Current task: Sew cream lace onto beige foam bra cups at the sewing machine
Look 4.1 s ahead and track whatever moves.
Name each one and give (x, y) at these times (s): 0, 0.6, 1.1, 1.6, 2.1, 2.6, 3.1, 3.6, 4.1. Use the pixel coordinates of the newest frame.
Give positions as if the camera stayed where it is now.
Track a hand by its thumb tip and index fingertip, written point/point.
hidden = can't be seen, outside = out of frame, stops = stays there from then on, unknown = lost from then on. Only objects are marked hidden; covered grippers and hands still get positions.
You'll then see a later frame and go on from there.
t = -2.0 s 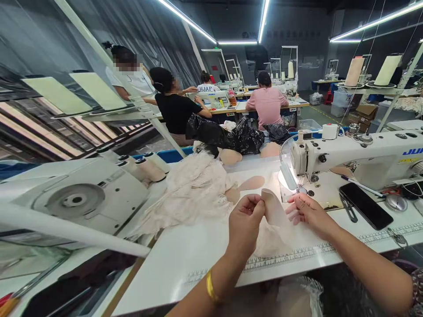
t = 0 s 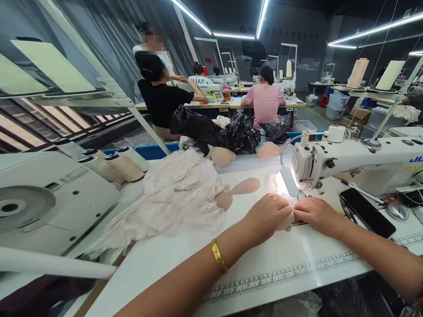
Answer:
cream lace cup piece: (286, 218) (291, 216) (293, 215) (289, 210) (290, 206) (288, 205) (281, 189) (276, 230) (290, 260)
beige foam cup piece: hidden hidden hidden hidden hidden hidden hidden (289, 230) (289, 256)
left hand: (275, 217)/(282, 223) (286, 212)/(284, 222) (293, 214)/(289, 220) unknown
right hand: (301, 212)/(298, 220) (304, 211)/(299, 218) (305, 211)/(298, 220) (304, 208)/(298, 214) (304, 207)/(298, 213) (305, 209)/(298, 213) (304, 206)/(298, 209) (293, 234)/(291, 220) (304, 238)/(298, 212)

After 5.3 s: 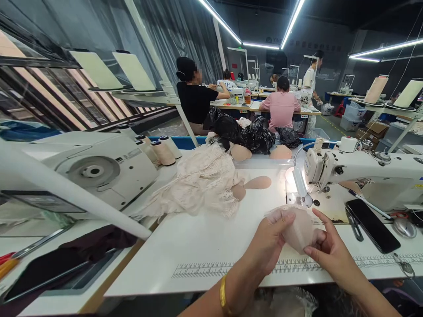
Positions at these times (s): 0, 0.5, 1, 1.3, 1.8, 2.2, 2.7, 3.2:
cream lace cup piece: (294, 227) (303, 232) (308, 232) (309, 235) (309, 235) (306, 232) (302, 221) (301, 218)
beige foam cup piece: (298, 228) (304, 219) (307, 218) (308, 220) (307, 220) (305, 217) (302, 207) (301, 207)
left hand: (296, 213)/(301, 215) (279, 231)/(295, 237) (281, 232)/(300, 233) (283, 232)/(301, 232) (280, 230)/(298, 231) (279, 225)/(293, 228) (279, 212)/(289, 217) (280, 211)/(297, 212)
right hand: (307, 245)/(313, 210) (311, 211)/(305, 218) unknown

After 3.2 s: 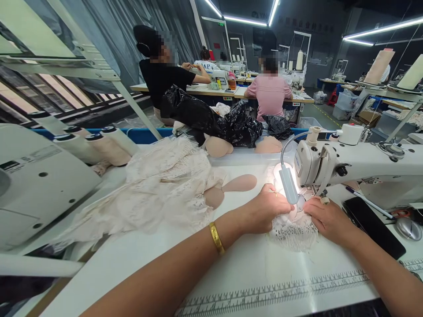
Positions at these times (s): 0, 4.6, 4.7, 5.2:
cream lace cup piece: (293, 225) (289, 194) (287, 194) (282, 189)
beige foam cup piece: (293, 211) (277, 174) stops
left hand: (269, 218)/(289, 219) (280, 208)/(286, 214) (282, 210)/(283, 217) (289, 218)/(284, 224)
right hand: (316, 212)/(307, 217) (312, 207)/(307, 203) (311, 210)/(305, 209) (306, 219)/(301, 224)

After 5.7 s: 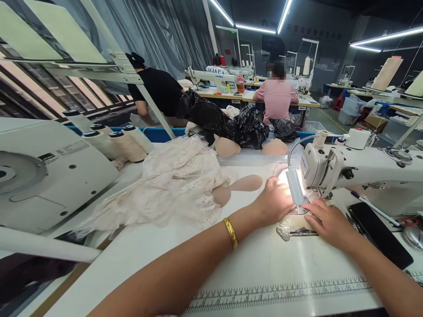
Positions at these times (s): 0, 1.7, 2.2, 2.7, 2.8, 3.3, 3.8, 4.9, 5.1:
cream lace cup piece: (286, 183) (282, 219) (206, 236) (206, 236) (206, 236) (206, 236) (210, 242) (144, 247) (144, 247)
cream lace cup piece: hidden hidden outside (267, 297) (266, 303) outside (322, 281) (322, 281) (279, 244)
black thread snips: (353, 225) (353, 225) (353, 225) (353, 225) (353, 225) (353, 225) hidden (324, 227) (319, 233)
left hand: (288, 198)/(286, 205) (267, 228)/(273, 234) outside (260, 304)/(265, 285) outside/(272, 280) (197, 211)/(197, 181) (230, 230)/(241, 233) (215, 197)/(219, 173) (273, 236)/(276, 218)
right hand: (308, 216)/(303, 212) (298, 227)/(286, 219) unknown

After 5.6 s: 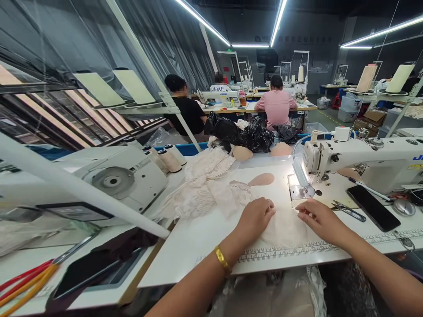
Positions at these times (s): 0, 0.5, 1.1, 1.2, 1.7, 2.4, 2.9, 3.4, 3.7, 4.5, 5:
cream lace cup piece: (284, 227) (282, 226) (278, 214) (278, 214) (279, 214) (285, 217) (294, 204) (278, 189) (275, 190) (276, 191) (279, 183)
beige foam cup piece: (262, 180) (262, 180) (264, 179) (265, 178) (265, 168) (287, 203) hidden hidden hidden hidden hidden
left hand: (272, 210)/(272, 211) (277, 204)/(278, 207) (263, 187)/(266, 178) (260, 183)/(264, 177) (268, 172)/(266, 173) (282, 209)/(280, 208) (287, 202)/(290, 209) (291, 205)/(292, 212) (294, 203)/(296, 211) (301, 203)/(298, 211) (303, 196)/(298, 203)
right hand: (299, 215)/(295, 215) (286, 206)/(289, 209) (291, 197)/(293, 206) (291, 196)/(293, 205) (291, 194)/(292, 202) (298, 202)/(295, 205) (306, 205)/(303, 211) (310, 204)/(307, 210) (309, 204)/(308, 209) (311, 201)/(313, 210) (311, 199)/(310, 204)

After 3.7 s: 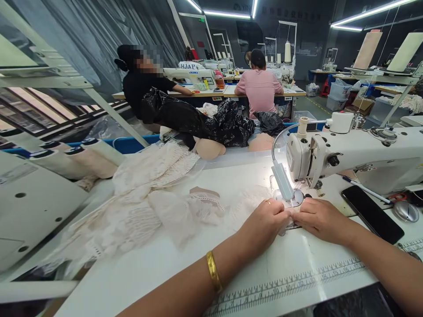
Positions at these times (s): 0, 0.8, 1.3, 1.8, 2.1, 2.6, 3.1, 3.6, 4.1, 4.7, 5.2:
cream lace cup piece: (252, 204) (255, 204) (259, 193) (260, 187) (260, 186) (262, 183) (281, 210) (262, 260) (278, 273) (283, 266) (277, 248)
beige foam cup piece: hidden hidden hidden hidden hidden hidden hidden (258, 272) (279, 287) (286, 279) (292, 242)
left hand: (280, 217)/(282, 227) (288, 217)/(285, 226) (291, 208)/(285, 216) (292, 203)/(288, 206) (289, 202)/(288, 204) (285, 199)/(288, 205) (274, 206)/(285, 210) (261, 265)/(265, 240) (267, 269)/(275, 248) (277, 254)/(288, 242) (294, 303)/(306, 276)
right hand: (298, 217)/(297, 223) (301, 212)/(304, 223) (301, 208)/(299, 215) (301, 205)/(295, 207) (302, 208)/(297, 212) (301, 207)/(297, 211) (295, 212)/(290, 207) (280, 283)/(275, 258) (300, 272)/(301, 223) (300, 258)/(306, 222) (299, 249)/(293, 218)

